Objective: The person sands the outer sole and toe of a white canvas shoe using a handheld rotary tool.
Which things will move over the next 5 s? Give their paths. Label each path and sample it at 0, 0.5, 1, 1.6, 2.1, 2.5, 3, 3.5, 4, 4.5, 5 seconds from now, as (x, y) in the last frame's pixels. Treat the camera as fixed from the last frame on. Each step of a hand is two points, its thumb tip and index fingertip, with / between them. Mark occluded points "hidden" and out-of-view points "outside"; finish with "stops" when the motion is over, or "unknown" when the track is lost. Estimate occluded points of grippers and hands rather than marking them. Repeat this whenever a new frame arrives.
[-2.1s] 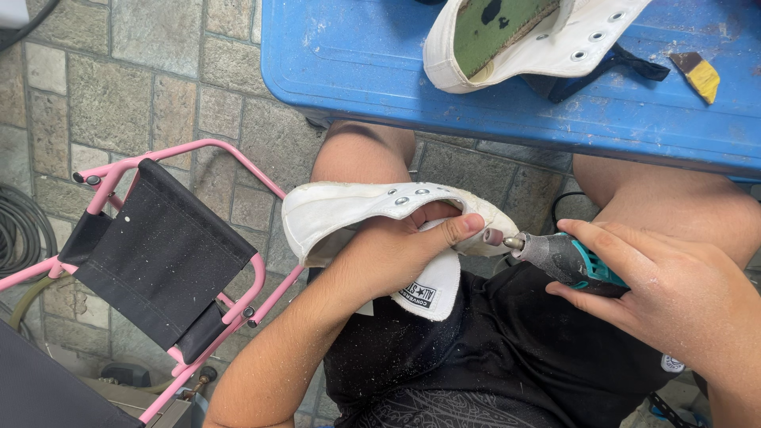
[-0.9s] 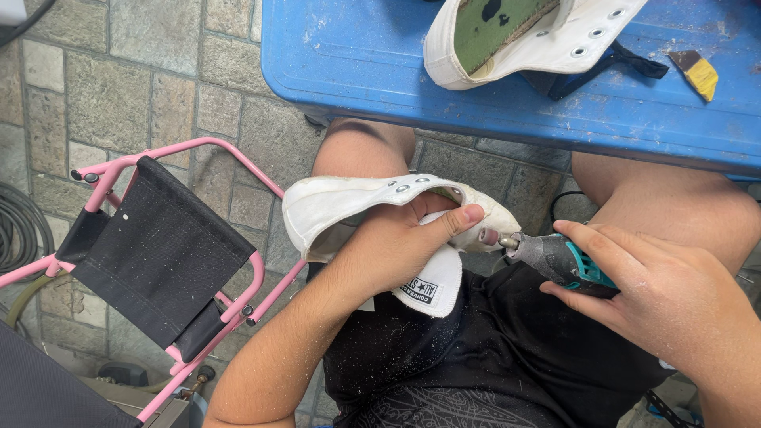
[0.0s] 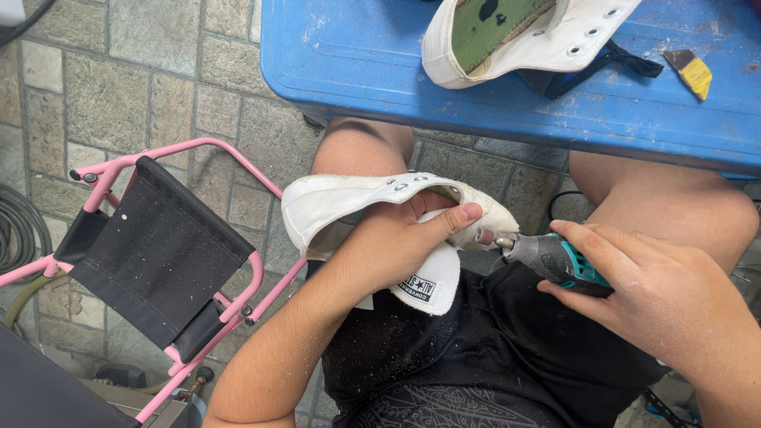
teal and grey rotary tool: (558, 260) (545, 270) (552, 269) (541, 265) (535, 267) (531, 271) (533, 272) (532, 274) (537, 268) (535, 268) (532, 276)
left hand: (474, 213)/(467, 215) (473, 209)/(465, 213) (468, 212)/(463, 194) (470, 209)/(464, 205) stops
right hand: (550, 291)/(562, 228) (545, 299)/(550, 239) (552, 299)/(559, 239) (537, 289)/(554, 237) (536, 294)/(547, 241) (538, 299)/(542, 244) (541, 304)/(544, 244) (540, 304)/(543, 246) (539, 294)/(551, 243) (532, 293)/(548, 243) (539, 305)/(547, 251)

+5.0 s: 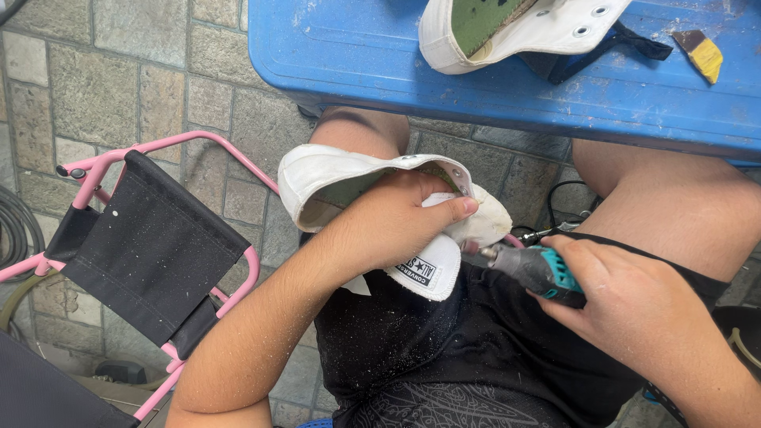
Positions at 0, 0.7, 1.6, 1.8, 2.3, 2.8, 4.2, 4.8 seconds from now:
white canvas shoe: (392, 195) (393, 192) (383, 222) stops
teal and grey rotary tool: (536, 270) (544, 278) (500, 293) (492, 290) (499, 278) (496, 281) (504, 274) (505, 274)
left hand: (471, 205)/(465, 202) (467, 197)/(469, 198) (433, 240)/(420, 191) (429, 236)/(420, 192) (422, 235)/(418, 195) (420, 234)/(418, 194) (419, 231)/(422, 193) (422, 231)/(423, 190)
right hand: (543, 300)/(552, 245) (535, 312)/(546, 252) (486, 328)/(495, 285) (475, 321)/(490, 279) (481, 309)/(499, 265) (479, 310)/(497, 268) (483, 305)/(500, 263) (486, 303)/(506, 259)

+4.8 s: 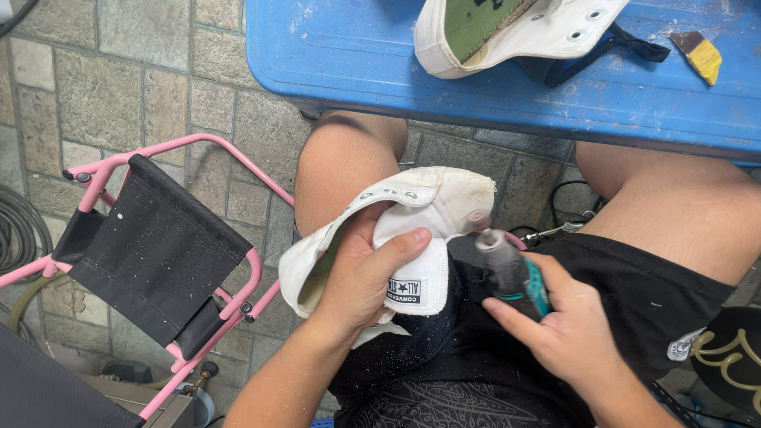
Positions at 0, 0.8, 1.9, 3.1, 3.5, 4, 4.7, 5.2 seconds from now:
teal and grey rotary tool: (509, 275) (555, 274) (549, 274) (552, 269) (554, 268) (549, 273) (547, 274) (582, 271)
left hand: (423, 233)/(425, 191) (446, 239)/(448, 230) (444, 239)/(451, 230) (443, 242)/(452, 230) (445, 245)/(454, 231) (446, 246)/(457, 233) (443, 240)/(454, 230) (435, 225)/(446, 208)
right hand: (490, 305)/(510, 260) (557, 310)/(577, 248) (554, 310)/(575, 252) (557, 303)/(580, 246) (557, 299)/(582, 244) (557, 304)/(577, 244) (559, 309)/(573, 248) (562, 304)/(592, 248)

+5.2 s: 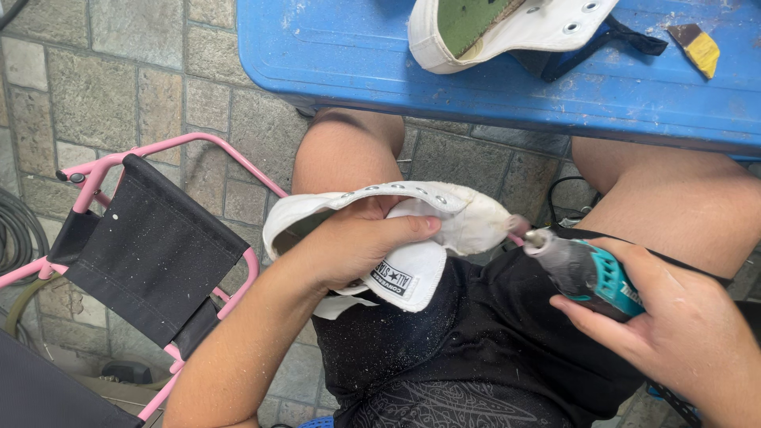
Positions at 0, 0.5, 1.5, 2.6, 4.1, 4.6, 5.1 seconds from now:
white canvas shoe: (390, 214) (385, 218) (375, 236) (379, 230) (381, 231) (377, 231) (383, 247)
teal and grey rotary tool: (581, 272) (527, 281) (499, 262) (483, 258) (492, 256) (495, 251) (501, 251)
left hand: (434, 227)/(445, 210) (425, 227)/(423, 188) (407, 215)/(433, 188) (396, 209)/(428, 186) (404, 214)/(439, 190) (397, 212)/(433, 192) (434, 241)/(440, 202)
right hand: (561, 305)/(591, 248) (505, 308)/(523, 267) (480, 291)/(502, 240) (466, 284)/(494, 234) (470, 282)/(499, 237) (467, 278)/(497, 235) (482, 283)/(503, 238)

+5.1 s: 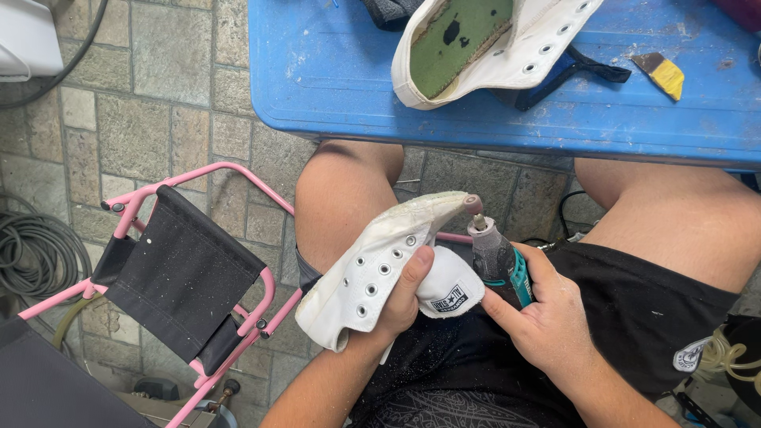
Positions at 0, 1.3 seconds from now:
left hand: (428, 253)/(436, 215) (444, 271)/(448, 223)

